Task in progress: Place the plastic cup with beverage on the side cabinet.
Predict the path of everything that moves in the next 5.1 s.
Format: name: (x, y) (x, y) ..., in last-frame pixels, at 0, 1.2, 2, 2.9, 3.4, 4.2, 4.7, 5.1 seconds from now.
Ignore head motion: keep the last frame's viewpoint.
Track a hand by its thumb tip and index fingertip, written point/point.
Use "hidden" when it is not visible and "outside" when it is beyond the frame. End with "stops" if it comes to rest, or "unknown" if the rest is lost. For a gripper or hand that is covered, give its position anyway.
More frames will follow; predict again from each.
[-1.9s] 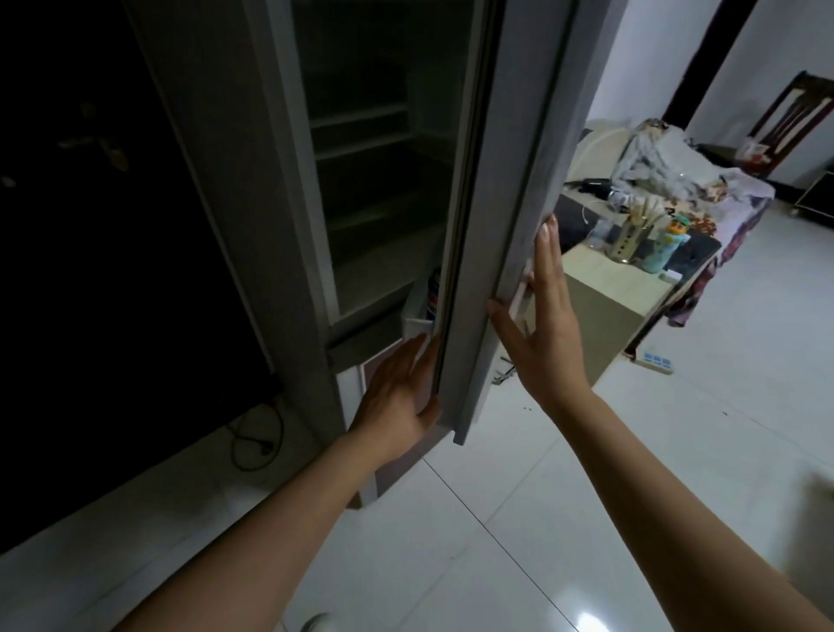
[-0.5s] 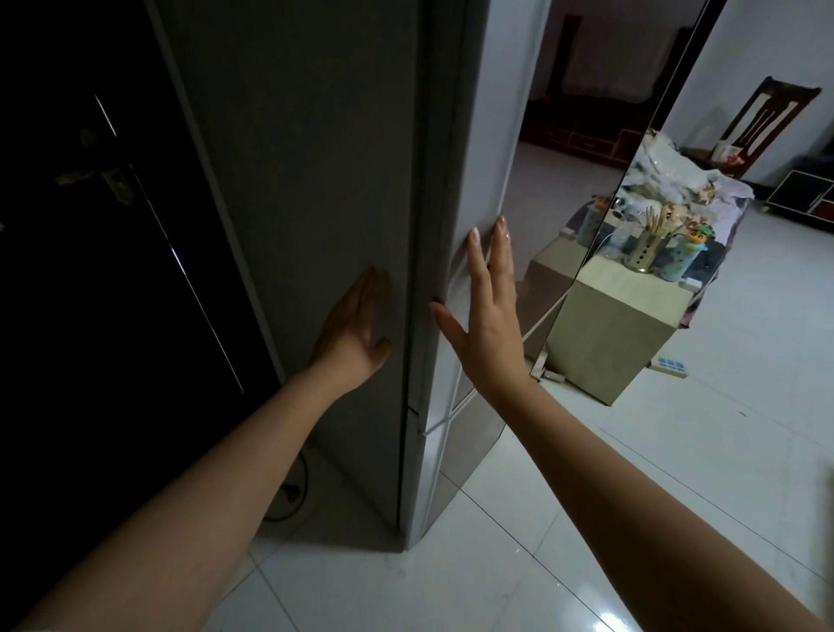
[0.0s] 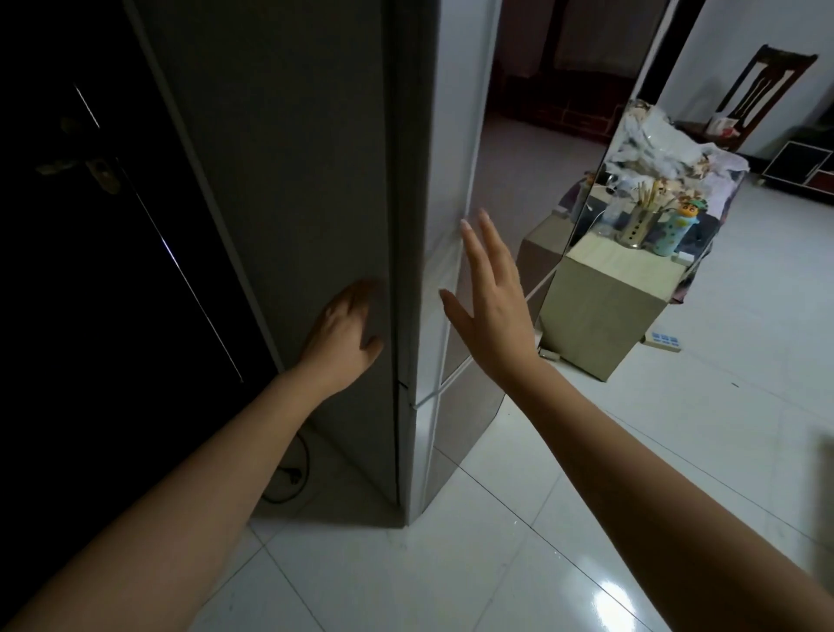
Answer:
left hand: (382, 332)/(370, 275) outside outside outside outside outside outside outside
right hand: (440, 287)/(467, 222) outside unknown

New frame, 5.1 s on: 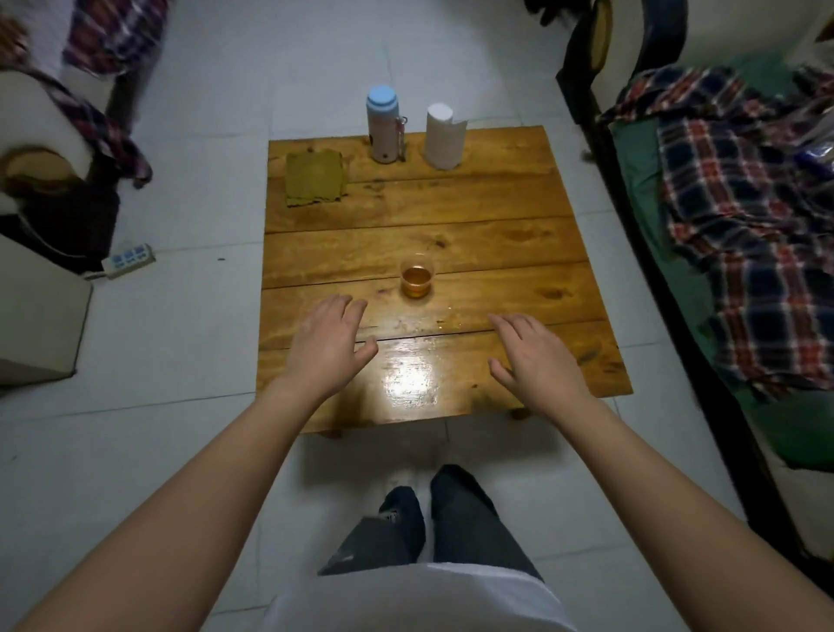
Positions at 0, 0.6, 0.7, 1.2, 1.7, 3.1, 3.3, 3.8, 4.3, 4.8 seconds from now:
clear plastic cup of amber drink: (416, 276) (416, 276) (416, 276) (418, 274) (419, 264) (257, 411) (182, 520) outside outside outside
left hand: (376, 332)/(364, 293) (393, 319)/(377, 290) (394, 321)/(377, 292) (397, 327)/(381, 299) (397, 319)/(384, 294) (214, 459)/(246, 438) (145, 575)/(183, 541) outside outside outside
right hand: (488, 353)/(489, 309) (456, 303)/(456, 274) (446, 304)/(448, 275) (411, 291)/(426, 251) (407, 280)/(422, 242) (258, 462)/(231, 380) (183, 583)/(143, 492) outside outside outside

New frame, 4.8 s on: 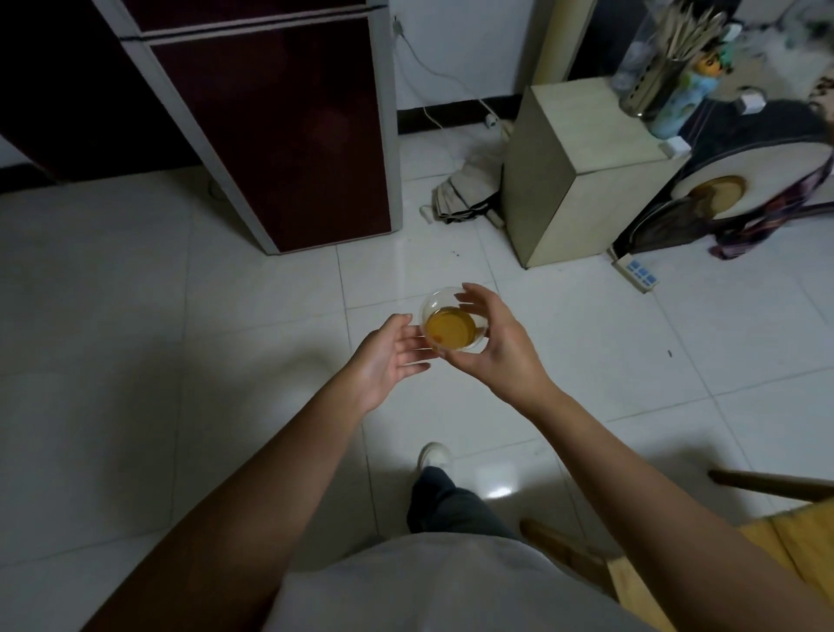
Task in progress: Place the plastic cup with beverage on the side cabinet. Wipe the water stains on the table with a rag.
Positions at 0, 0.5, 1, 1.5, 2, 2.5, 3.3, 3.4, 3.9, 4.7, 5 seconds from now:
clear plastic cup of amber drink: (453, 322) (495, 182) (515, 82) (574, 52) (621, 43) (623, 83) (606, 128) stops
left hand: (411, 318)/(435, 332) (462, 179)/(479, 193) (491, 73)/(502, 86) (554, 40)/(559, 59) (605, 23)/(608, 39) (610, 74)/(614, 82) (592, 117)/(606, 113) (591, 117)/(606, 113) (587, 110)/(599, 108) (619, 1)/outside (617, 2)/outside
right hand: (434, 350)/(462, 285) (477, 190)/(506, 143) (493, 76)/(533, 46) (558, 40)/(596, 24) (608, 28)/(646, 16) (613, 69)/(646, 63) (597, 116)/(625, 114) (597, 116)/(624, 114) (606, 120)/(634, 115) (645, 47)/(669, 28) (643, 48)/(669, 29)

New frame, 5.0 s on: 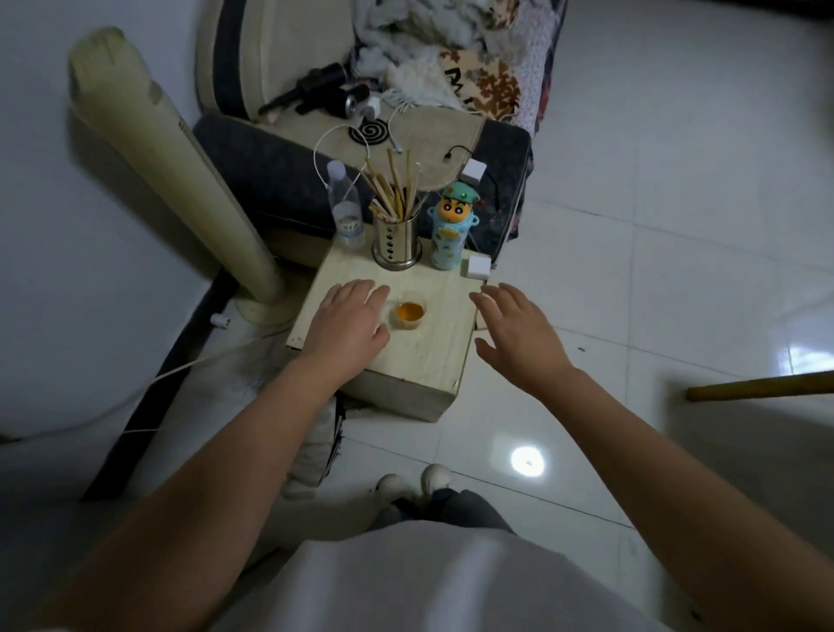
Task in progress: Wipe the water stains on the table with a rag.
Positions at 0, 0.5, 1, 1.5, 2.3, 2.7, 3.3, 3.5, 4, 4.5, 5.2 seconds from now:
left hand: (385, 318)/(386, 277) (488, 356)/(499, 315) (738, 576)/(761, 531) outside outside outside outside outside outside outside outside
right hand: (479, 341)/(476, 293) (577, 420)/(598, 372) outside outside outside unknown

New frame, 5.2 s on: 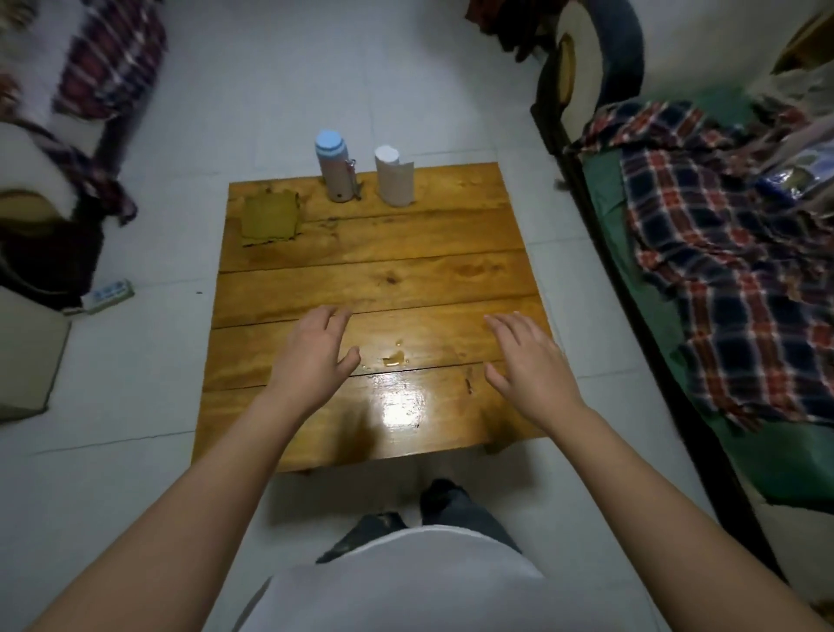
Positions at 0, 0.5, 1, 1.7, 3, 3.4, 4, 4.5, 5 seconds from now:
yellow-green rag: (270, 216) (270, 216) (270, 216) (270, 216) (352, 247) (423, 298) (440, 316) (438, 329) (404, 358)
left hand: (358, 344)/(349, 304) (311, 333)/(290, 304) (271, 297)/(255, 275) (268, 282)/(262, 278) (312, 307)/(306, 299) (358, 355)/(348, 344) (362, 373)/(353, 356) (360, 373)/(352, 353) (339, 374)/(328, 356)
right hand: (485, 361)/(487, 313) (426, 308)/(419, 275) (340, 267)/(334, 246) (296, 223)/(305, 213) (365, 235)/(370, 224) (443, 287)/(449, 275) (454, 311)/(460, 290) (414, 329)/(419, 307) (377, 362)/(377, 336)

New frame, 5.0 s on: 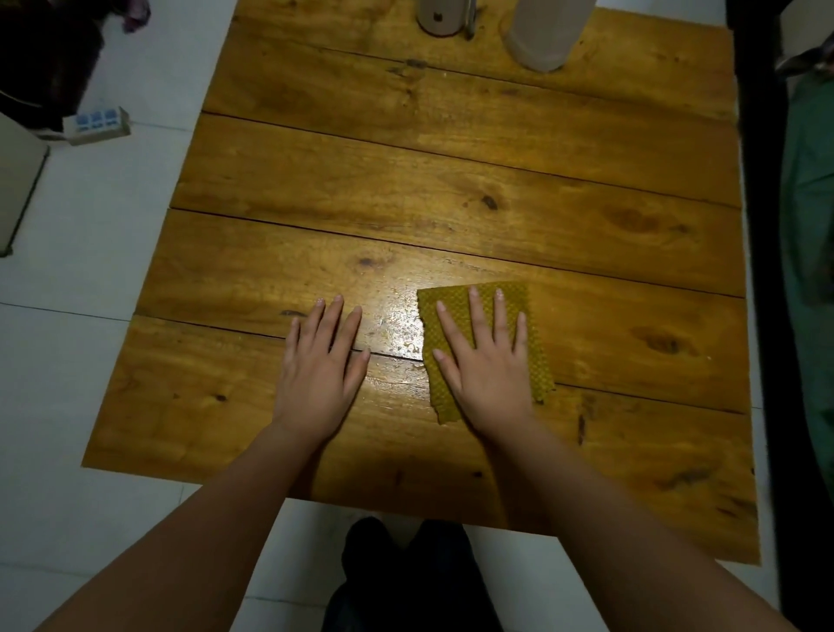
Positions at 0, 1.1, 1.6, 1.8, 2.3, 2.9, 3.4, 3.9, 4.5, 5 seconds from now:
yellow-green rag: (482, 349) (440, 363) (455, 337) (448, 347) (438, 352) (429, 357) (563, 352) (463, 296) stops
left hand: (364, 348)/(353, 308) (342, 348)/(338, 304) (339, 349)/(339, 301) (339, 351)/(337, 302) (333, 355)/(331, 303) (331, 352)/(328, 302) (360, 321)/(356, 276) (372, 290)/(359, 254) (401, 275)/(394, 269) (427, 291)/(416, 303)
right hand: (435, 347)/(444, 297) (393, 365)/(405, 314) (401, 324)/(420, 278) (414, 340)/(426, 292) (386, 347)/(397, 301) (380, 350)/(394, 304) (533, 328)/(563, 296) (429, 294)/(426, 254) (518, 273)/(530, 263) (495, 258)/(498, 262)

